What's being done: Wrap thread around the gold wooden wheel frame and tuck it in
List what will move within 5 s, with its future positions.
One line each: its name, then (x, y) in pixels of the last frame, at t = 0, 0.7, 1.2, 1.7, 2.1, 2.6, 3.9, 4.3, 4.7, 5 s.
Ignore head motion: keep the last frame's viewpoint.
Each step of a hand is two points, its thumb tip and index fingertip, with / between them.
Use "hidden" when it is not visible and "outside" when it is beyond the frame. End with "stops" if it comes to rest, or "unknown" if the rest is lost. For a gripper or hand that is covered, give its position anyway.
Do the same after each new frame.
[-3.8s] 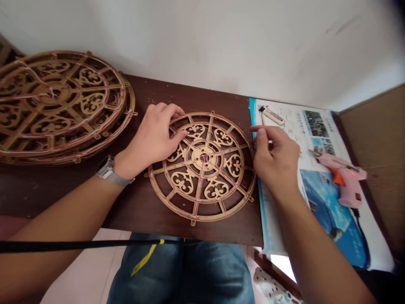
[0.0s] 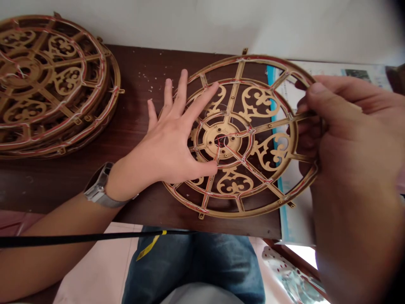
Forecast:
gold wooden wheel frame: (223, 140) (225, 138) (227, 135) (227, 137) (228, 134) (228, 134) stops
thin wooden stick: (353, 106) (345, 107) (351, 106) (348, 106) (353, 104) (350, 104) (341, 103) (343, 103) (343, 102) (350, 102)
left hand: (212, 169)/(218, 84) (211, 165)/(217, 89) (212, 159)/(201, 84) (212, 159)/(204, 85) (212, 160)/(215, 91) (210, 159)/(214, 95) (211, 150)/(216, 105) (212, 152)/(215, 105) (214, 154)/(222, 105) (214, 156)/(224, 112)
right hand: (301, 91)/(300, 82) (298, 95)/(298, 92) (302, 91)/(303, 91) (301, 95)/(300, 91) (307, 91)/(310, 87) (309, 89)/(307, 88) (300, 89)/(302, 88) (301, 89)/(302, 92) (300, 89)/(303, 89) (307, 87)/(308, 83)

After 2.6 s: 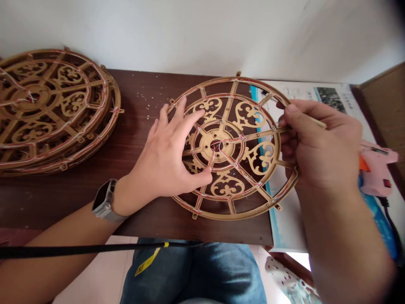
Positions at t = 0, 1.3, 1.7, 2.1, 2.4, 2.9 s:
left hand: (203, 169)/(204, 114) (204, 162)/(206, 121) (205, 164)/(205, 122) (206, 165)/(211, 122) (206, 167)/(213, 129) (201, 166)/(210, 130)

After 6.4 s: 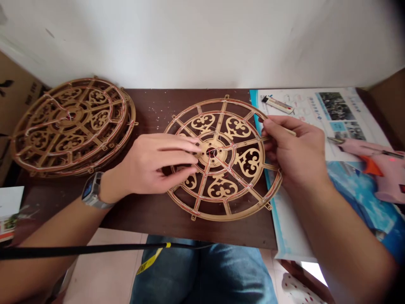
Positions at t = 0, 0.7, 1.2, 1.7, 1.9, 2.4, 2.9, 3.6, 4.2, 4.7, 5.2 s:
gold wooden wheel frame: (213, 155) (213, 155) (212, 154) (213, 155) (213, 156) (213, 154) (212, 154) (212, 154) (212, 154) (216, 130) (214, 135)
thin wooden stick: (289, 131) (290, 132) (288, 132) (290, 132) (288, 132) (294, 132) (300, 133) (307, 134) (304, 134) hidden hidden
left hand: (195, 168)/(201, 166) (195, 184)/(201, 179) (195, 183)/(203, 180) (202, 186)/(206, 180) (204, 188)/(207, 181) (195, 171)/(202, 164) (197, 169)/(187, 124) (204, 173)/(191, 126) (205, 174)/(189, 125) (183, 138)/(160, 100) (181, 136)/(162, 104)
right hand: (260, 122)/(260, 122) (260, 123)/(261, 123) (260, 122)/(260, 122) (260, 121)/(261, 122) (259, 123)/(261, 122) (262, 121)/(262, 121) (265, 122)/(266, 119) (270, 120)/(270, 117) (268, 121)/(270, 117) unknown

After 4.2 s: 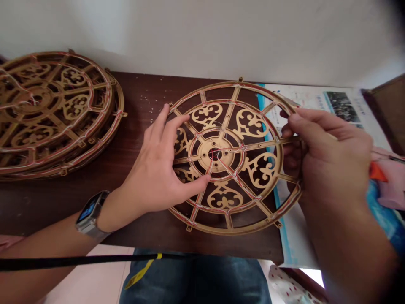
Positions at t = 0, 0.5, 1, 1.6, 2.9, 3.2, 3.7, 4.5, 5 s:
gold wooden wheel frame: (216, 155) (227, 127) (224, 133) (215, 134) (228, 108) (219, 103) (214, 97) (220, 97) (227, 108)
left hand: (208, 177)/(192, 119) (185, 135)/(156, 83) (182, 133)/(158, 89) (181, 138)/(173, 106) (223, 148)/(226, 153) (215, 146)/(220, 152) (207, 140)/(213, 152) (181, 118)/(184, 136) (179, 120)/(172, 103)

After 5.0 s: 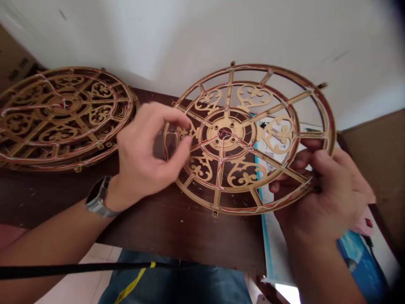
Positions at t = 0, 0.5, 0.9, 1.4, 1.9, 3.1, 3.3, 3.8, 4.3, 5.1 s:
left hand: (188, 138)/(187, 127) (211, 172)/(222, 163) (213, 173)/(225, 159) (214, 175)/(225, 154) (213, 173)/(228, 157) (212, 164)/(218, 165) (212, 162)/(217, 165) (212, 162)/(217, 165) (212, 163)/(215, 164) (205, 163)/(209, 160)
right hand: (311, 154)/(305, 146) (297, 153)/(291, 149) (296, 154)/(292, 148) (296, 153)/(293, 149) (296, 153)/(291, 147) (297, 155)/(294, 152) (298, 156)/(294, 154) (298, 158)/(294, 155) (298, 159)/(296, 150) (295, 151)/(291, 144)

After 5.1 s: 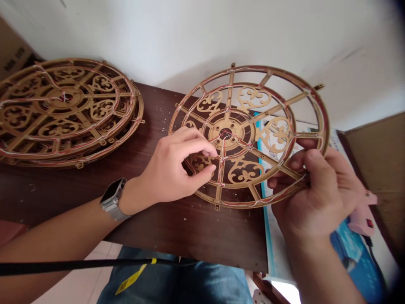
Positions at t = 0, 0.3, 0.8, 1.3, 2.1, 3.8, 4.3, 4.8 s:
gold wooden wheel frame: (226, 133) (225, 135) (224, 135) (224, 137) (225, 140) (213, 145) (210, 146) (209, 147)
left hand: (210, 161)/(215, 159) (212, 166)/(216, 169) (214, 170)/(218, 171) (217, 181)/(217, 189) (222, 182)/(224, 176) (206, 194)/(217, 192) (200, 196)/(208, 193) (203, 195)/(210, 192)
right hand: (305, 151)/(300, 144) (303, 151)/(299, 146) (300, 150)/(294, 145) (294, 149)/(289, 145) (286, 147)/(278, 147) (270, 152)/(268, 150) (267, 153)/(266, 150) (267, 153)/(266, 154)

